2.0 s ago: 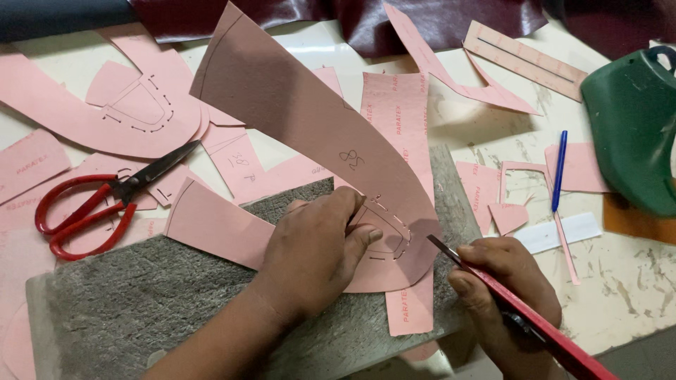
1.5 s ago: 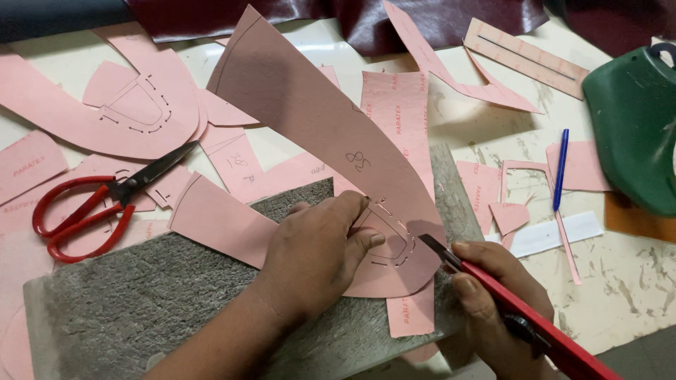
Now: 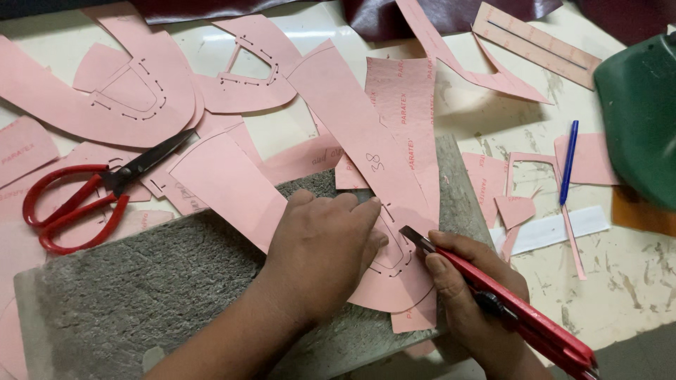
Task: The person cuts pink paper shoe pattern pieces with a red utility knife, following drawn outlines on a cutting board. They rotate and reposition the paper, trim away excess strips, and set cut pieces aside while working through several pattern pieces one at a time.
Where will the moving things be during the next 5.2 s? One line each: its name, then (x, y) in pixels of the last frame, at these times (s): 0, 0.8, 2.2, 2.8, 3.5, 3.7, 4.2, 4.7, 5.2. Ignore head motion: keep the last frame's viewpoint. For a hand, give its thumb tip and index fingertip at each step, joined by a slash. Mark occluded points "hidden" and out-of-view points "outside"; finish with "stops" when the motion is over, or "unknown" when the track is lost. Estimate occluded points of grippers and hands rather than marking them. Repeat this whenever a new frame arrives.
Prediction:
pink U-shaped shoe pattern marked 38: (401, 206) (402, 206) (404, 207) (407, 207) (382, 189) stops
red utility knife: (501, 302) (482, 312) (484, 322) (495, 326) (523, 290) (518, 289) (513, 290) (506, 293) (504, 300)
left hand: (383, 243)/(371, 218) (382, 242)/(365, 225) (377, 238)/(369, 209) (386, 249)/(370, 224) (381, 256)/(383, 205) (372, 249)/(380, 206) (378, 251)/(383, 204) (378, 250)/(383, 203) (371, 324)/(391, 236)
right hand: (434, 259)/(437, 236) (431, 263)/(436, 243) (433, 275)/(438, 254) (452, 285)/(455, 260) (458, 250)/(455, 230) (449, 251)/(448, 229) (444, 250)/(441, 231) (438, 251)/(438, 231) (435, 253)/(436, 234)

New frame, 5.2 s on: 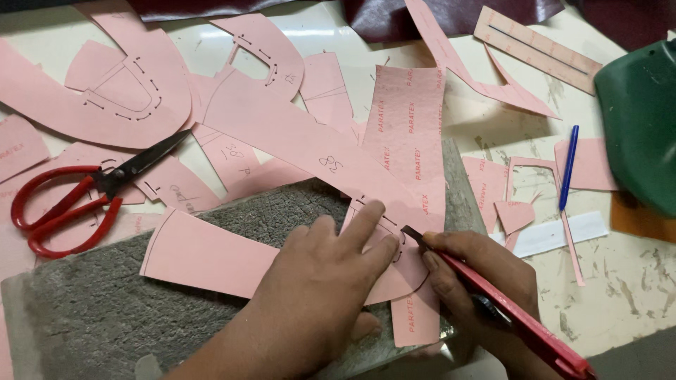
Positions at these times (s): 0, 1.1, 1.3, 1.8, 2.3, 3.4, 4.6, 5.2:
pink U-shaped shoe pattern marked 38: (380, 194) (380, 197) (379, 197) (373, 205) (374, 204) (371, 212) (369, 214) (367, 216)
red utility knife: (503, 307) (487, 313) (485, 313) (492, 313) (497, 311) (488, 319) (478, 324) (485, 319)
pink Paratex-printed paper strip: (407, 140) (406, 140) (405, 140) (391, 140) (396, 139) (383, 143) (373, 143) (371, 142)
left hand: (368, 330)/(390, 241) (377, 313)/(386, 239) (375, 312)/(383, 239) (392, 317)/(387, 244) (390, 318)/(386, 245) (405, 324)/(387, 249) (411, 321)/(389, 249) (414, 312)/(385, 255)
right hand: (433, 258)/(434, 239) (430, 262)/(439, 241) (430, 260)/(437, 241) (430, 264)/(436, 246) (436, 267)/(440, 246) (433, 266)/(443, 248) (432, 270)/(442, 253) (431, 273)/(435, 253)

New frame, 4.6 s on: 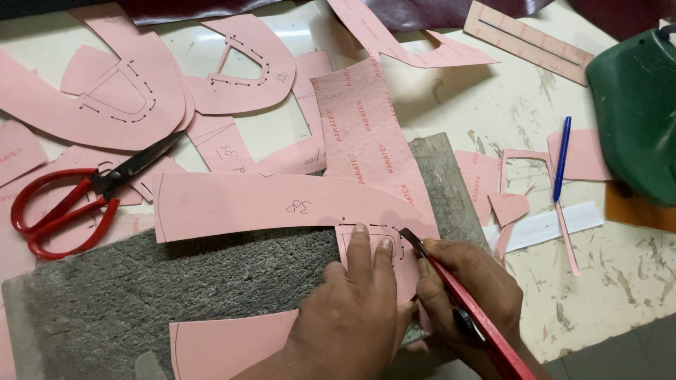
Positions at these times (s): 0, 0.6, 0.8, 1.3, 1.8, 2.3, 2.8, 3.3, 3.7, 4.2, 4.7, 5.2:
red utility knife: (471, 312) (478, 308) (469, 313) (464, 317) (501, 313) (494, 303) (496, 301) (488, 302) (485, 304) (477, 308) (480, 307) (472, 311)
left hand: (406, 312)/(384, 243) (409, 304)/(380, 248) (405, 307)/(381, 246) (405, 303)/(382, 240) (398, 311)/(382, 246) (386, 312)/(377, 246) (386, 312)/(378, 246) (383, 307)/(377, 245) (383, 312)/(376, 245) (382, 311)/(375, 246) (397, 304)/(377, 245) (403, 317)/(379, 250)
right hand: (426, 261)/(435, 244) (425, 265)/(429, 245) (425, 263)/(432, 244) (425, 269)/(432, 248) (442, 272)/(444, 246) (430, 264)/(432, 240) (428, 262)/(428, 238) stops

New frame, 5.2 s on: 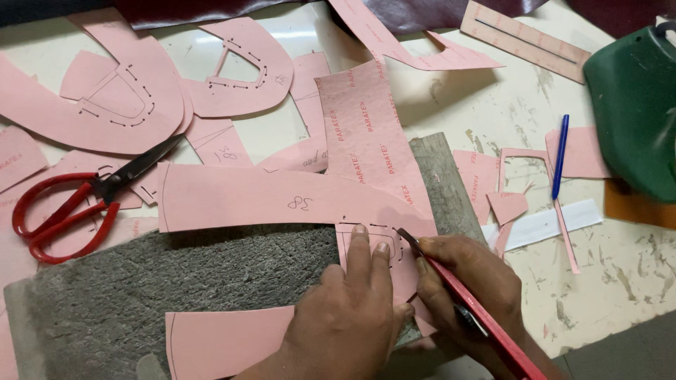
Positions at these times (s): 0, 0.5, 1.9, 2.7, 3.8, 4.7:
red utility knife: (472, 309) (466, 313) (484, 311) (477, 308) (458, 316) (484, 310)
left hand: (403, 316)/(379, 250) (402, 304)/(378, 252) (411, 314)/(379, 253) (412, 311)/(376, 254) (393, 302)/(377, 250) (400, 305)/(382, 258)

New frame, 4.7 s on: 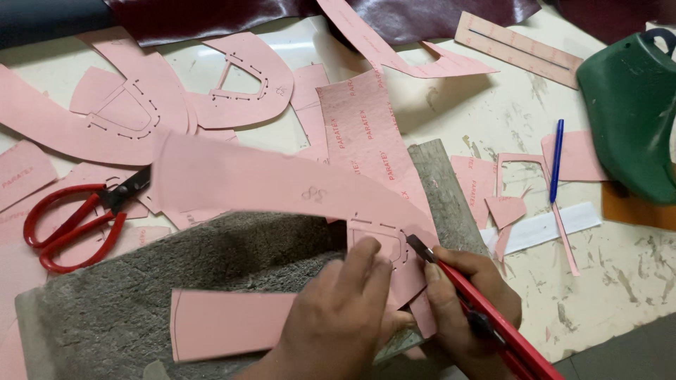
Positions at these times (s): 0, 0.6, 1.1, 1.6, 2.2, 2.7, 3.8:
red utility knife: (485, 313) (488, 307) (485, 307) (503, 315) (482, 317) (493, 318) (478, 313)
left hand: (401, 310)/(382, 263) (358, 232)/(335, 218) (370, 236)/(384, 240) (363, 239)/(376, 246) (360, 240)/(367, 252) (355, 237)/(362, 261) (363, 234)/(366, 250)
right hand: (433, 271)/(442, 255) (434, 268)/(443, 247) (427, 267)/(426, 248) (447, 277)/(456, 252) (424, 284)/(424, 258) (439, 284)/(445, 259) (419, 270)/(420, 250)

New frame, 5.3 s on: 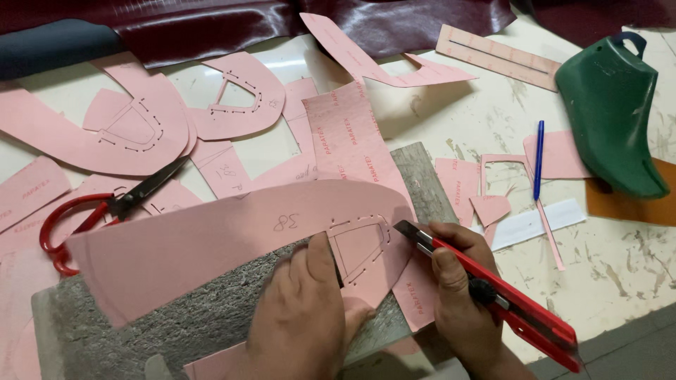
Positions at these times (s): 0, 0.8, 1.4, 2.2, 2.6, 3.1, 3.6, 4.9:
pink U-shaped shoe pattern marked 38: (351, 205) (340, 197) (353, 193) (351, 197) (350, 196) (351, 197) (352, 197) (357, 196)
red utility knife: (490, 290) (486, 285) (479, 274) (474, 278) (452, 288) (453, 290) (469, 287) (464, 286)
left hand: (367, 312)/(317, 232) (366, 307)/(361, 262) (371, 272)/(359, 189) (371, 281)/(365, 212) (370, 282)/(360, 211) (370, 279)/(364, 211) (373, 278)/(363, 208) (363, 205)/(336, 187)
right hand: (442, 252)/(436, 229) (421, 250)/(422, 226) (417, 244)/(416, 223) (411, 246)/(413, 227) (402, 242)/(403, 226) (404, 244)/(408, 228) (407, 244)/(409, 224) (413, 246)/(410, 227)

